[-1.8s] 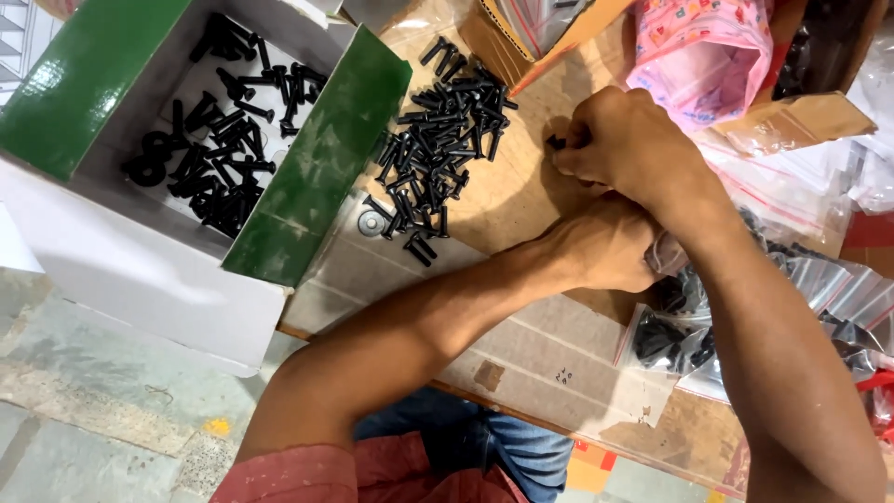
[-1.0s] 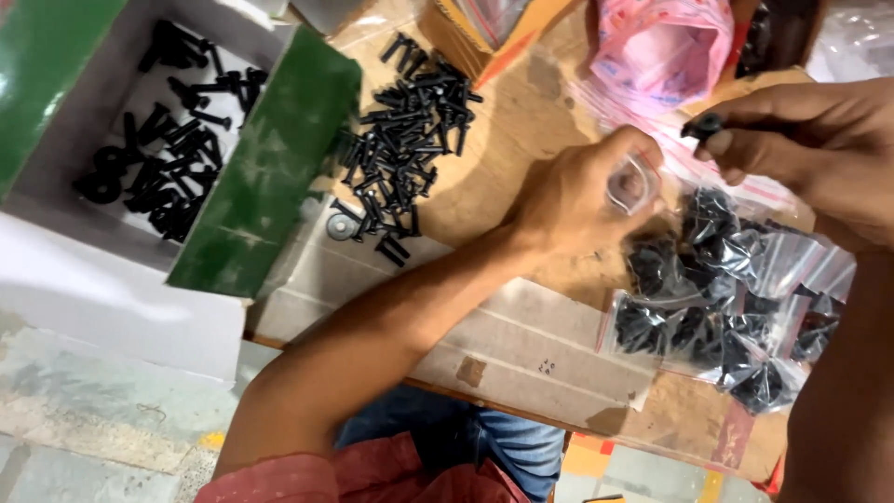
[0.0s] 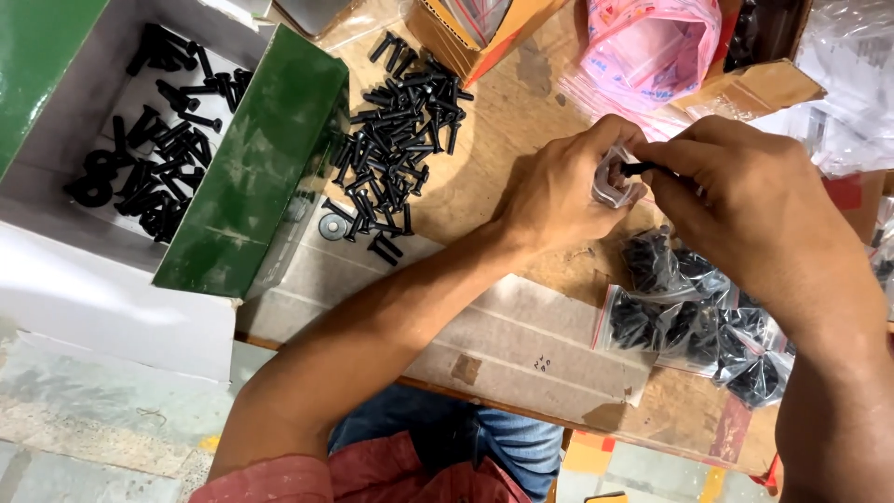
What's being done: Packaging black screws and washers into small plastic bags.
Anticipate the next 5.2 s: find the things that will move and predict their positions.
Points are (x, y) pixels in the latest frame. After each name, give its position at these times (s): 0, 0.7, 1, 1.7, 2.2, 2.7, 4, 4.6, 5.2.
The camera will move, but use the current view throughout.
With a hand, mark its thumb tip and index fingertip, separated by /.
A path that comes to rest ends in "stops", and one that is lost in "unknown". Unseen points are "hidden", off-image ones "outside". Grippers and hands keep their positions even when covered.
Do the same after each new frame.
small clear zip bag: (615, 179) (627, 201) (633, 211) (640, 206) (636, 202) (626, 207) (665, 346) (667, 344) (642, 195)
small bunch of black screws: hidden hidden hidden (445, 202) (675, 172) (650, 200) hidden hidden hidden
small bunch of black screws: hidden hidden hidden hidden (419, 234) (419, 234) (419, 234) (433, 238) (697, 163)
left hand: (643, 191)/(633, 145) (627, 205)/(640, 176) (646, 228)/(647, 174) (649, 246)/(660, 191) (651, 216)/(649, 173) (658, 219)/(649, 177) (674, 356)/(699, 329) (669, 352)/(669, 339) (660, 207)/(648, 158)
right hand: (656, 180)/(643, 148) (500, 206)/(490, 179) (387, 244)/(389, 215) (457, 220)/(451, 204) (692, 200)/(699, 166) (667, 218)/(669, 187) (573, 217)/(550, 189) (471, 254)/(420, 230) (701, 185)/(699, 164)

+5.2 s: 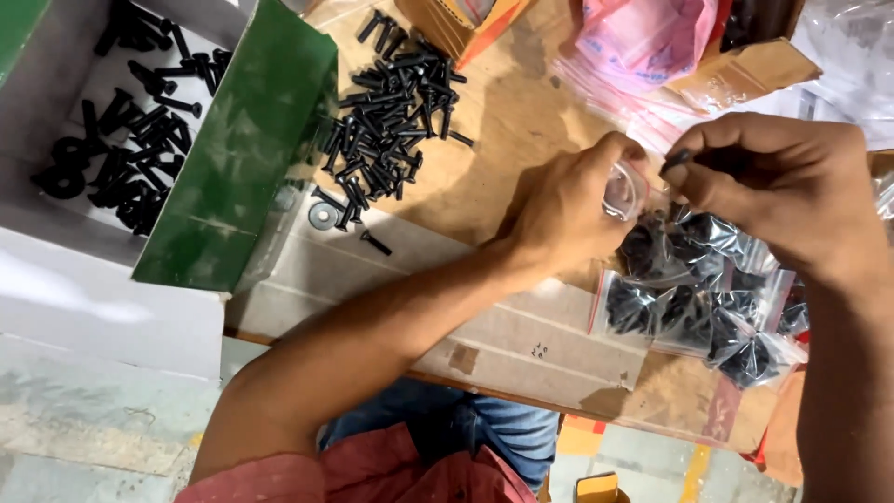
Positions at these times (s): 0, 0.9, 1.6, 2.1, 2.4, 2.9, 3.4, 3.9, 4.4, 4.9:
small clear zip bag: (623, 191) (643, 247) (624, 198) (637, 215) (644, 224) (656, 226) (632, 220) (620, 215) (622, 225) (627, 220)
black screw: (460, 138) (486, 125) (633, 194) hidden hidden hidden hidden hidden hidden hidden
small bunch of black screws: hidden hidden hidden hidden hidden (439, 190) (657, 158) (642, 210) hidden hidden
black screw: hidden hidden hidden hidden hidden (440, 145) (440, 145) (440, 145) (440, 145) (466, 145)
left hand: (640, 203)/(630, 153) (631, 264)/(634, 219) (648, 205)/(641, 161) (625, 214)/(631, 199) (658, 255)/(658, 206) (663, 249)/(661, 206) (658, 223)/(649, 188) (648, 225)/(640, 181) (637, 227)/(642, 199) (646, 227)/(639, 202)
right hand: (682, 181)/(680, 160) (502, 149)/(477, 109) (652, 215)/(650, 170) (515, 237)/(485, 194) (419, 206)/(409, 168) (451, 211)/(436, 180) (686, 165)/(681, 135) (671, 221)/(655, 198) (610, 178)/(601, 149) (475, 167)/(495, 151)

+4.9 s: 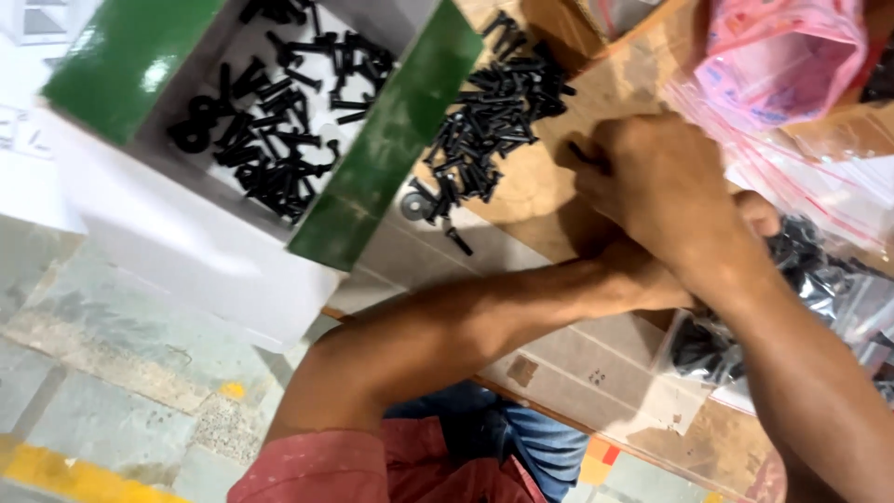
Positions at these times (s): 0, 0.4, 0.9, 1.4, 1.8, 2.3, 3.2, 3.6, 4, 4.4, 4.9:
small clear zip bag: (735, 256) (741, 253) (767, 262) (741, 240) (732, 232) (755, 254) (740, 278) (738, 278) (738, 271) (738, 262) (735, 270)
black screw: (580, 152) (555, 177) (518, 214) (801, 217) hidden hidden hidden hidden hidden hidden hidden
black screw: (460, 242) (456, 224) (521, 218) (794, 220) hidden hidden hidden hidden hidden hidden hidden
small bunch of black screws: hidden hidden hidden hidden hidden hidden (510, 205) (495, 197) (624, 197) (799, 261) hidden
left hand: (753, 266)/(753, 239) (743, 267)/(761, 228) (739, 277)/(770, 233) (764, 252)/(769, 202) (767, 245)/(771, 198) (733, 292)/(760, 252) (756, 306)/(765, 245) (755, 296)/(764, 246) (746, 281)/(763, 256) (767, 278)/(771, 232) (757, 280)/(763, 235)
right hand: (585, 176)/(610, 162) (461, 248)/(460, 229) (532, 237)/(523, 219) (810, 242)/(811, 204) (795, 250)/(791, 211) (576, 244)/(565, 214) (510, 225)/(510, 198) (508, 234)/(520, 202) (632, 241)/(654, 191) (803, 278)/(826, 249) (834, 268)/(852, 222)

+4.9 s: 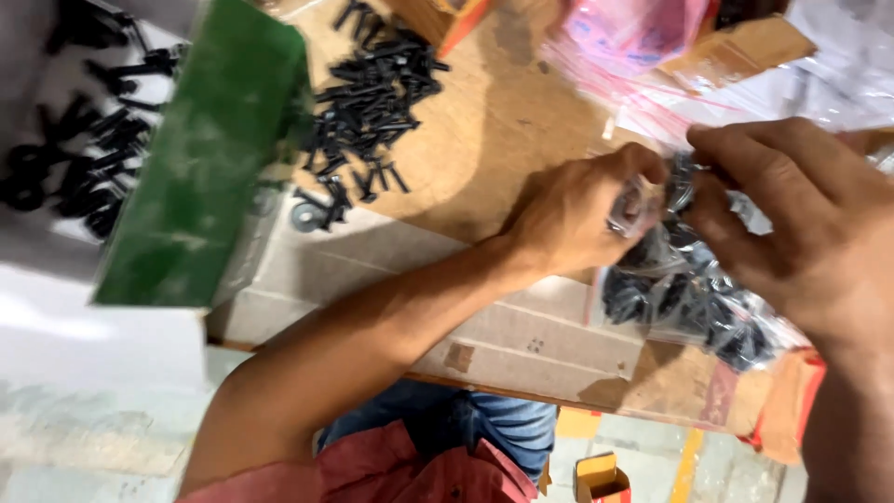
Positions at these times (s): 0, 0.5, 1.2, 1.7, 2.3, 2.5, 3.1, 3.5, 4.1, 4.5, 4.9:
small clear zip bag: (633, 208) (624, 218) (632, 221) (632, 225) (632, 223) (635, 222) (620, 213) (614, 214) (601, 198) (611, 181) (604, 152)
small bunch of black screws: (379, 180) (354, 181) (405, 189) (397, 203) (391, 218) (399, 233) (664, 184) (625, 208) hidden hidden hidden
left hand: (653, 214)/(652, 169) (649, 232)/(643, 185) (650, 250)/(648, 189) (649, 257)/(649, 193) (646, 248)/(648, 193) (649, 248)/(652, 194) (638, 216)/(642, 169) (638, 223)/(640, 174) (606, 216)/(644, 97) (600, 166)/(639, 82) (600, 124)/(592, 77)
right hand: (698, 187)/(702, 138) (376, 210)/(373, 163) (416, 211)/(410, 178) (405, 210)/(405, 187) (404, 238)/(390, 200) (407, 250)/(394, 215) (660, 212)/(655, 168) (638, 230)/(634, 187) (651, 206)/(634, 168) (654, 172)/(660, 162) (651, 167)/(655, 140)

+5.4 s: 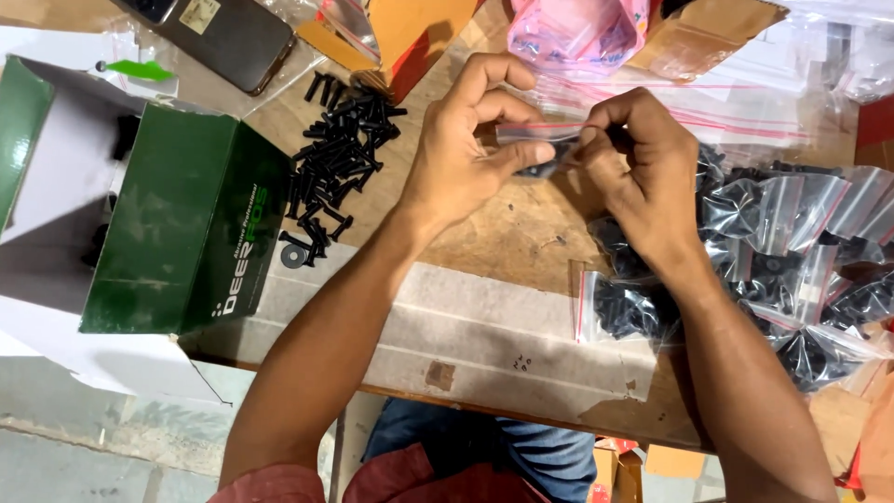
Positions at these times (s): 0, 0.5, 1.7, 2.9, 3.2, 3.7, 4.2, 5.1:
small clear zip bag: (539, 148) (536, 150) (540, 158) (531, 168) (536, 174) (538, 174) (532, 169) (530, 170)
left hand: (554, 153)/(530, 83) (555, 151)/(529, 77) (547, 153)/(522, 86) (538, 165)/(520, 95) (533, 164)/(510, 105) (538, 164)/(521, 103) (530, 168)/(506, 124) (510, 144)/(488, 76)
right hand: (587, 135)/(593, 136) (563, 152)/(569, 131) (569, 157)/(573, 149) (559, 169)/(562, 157) (558, 173)/(559, 163) (552, 172)/(553, 161) (557, 173)/(553, 168) (562, 165)/(560, 163)

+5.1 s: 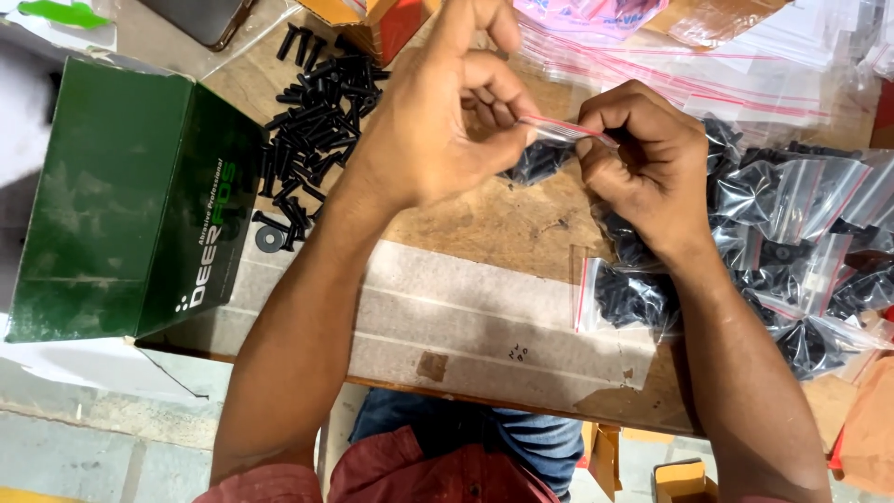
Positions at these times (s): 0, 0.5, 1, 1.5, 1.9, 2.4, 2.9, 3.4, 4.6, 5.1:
left hand: (528, 119)/(506, 36) (531, 119)/(509, 19) (538, 118)/outside (533, 113)/outside (542, 127)/(526, 82) (557, 145)/(542, 97) (565, 148)/(546, 106) (561, 150)/(553, 110) (555, 120)/(558, 91) (579, 143)/(569, 118)
right hand: (584, 143)/(583, 141) (581, 138)/(584, 138) (573, 143)/(578, 141) (579, 139)/(587, 135) (578, 141)/(580, 139) (579, 149)/(578, 144) (586, 155)/(585, 147) (581, 157)/(586, 147) (590, 167)/(588, 149) unknown

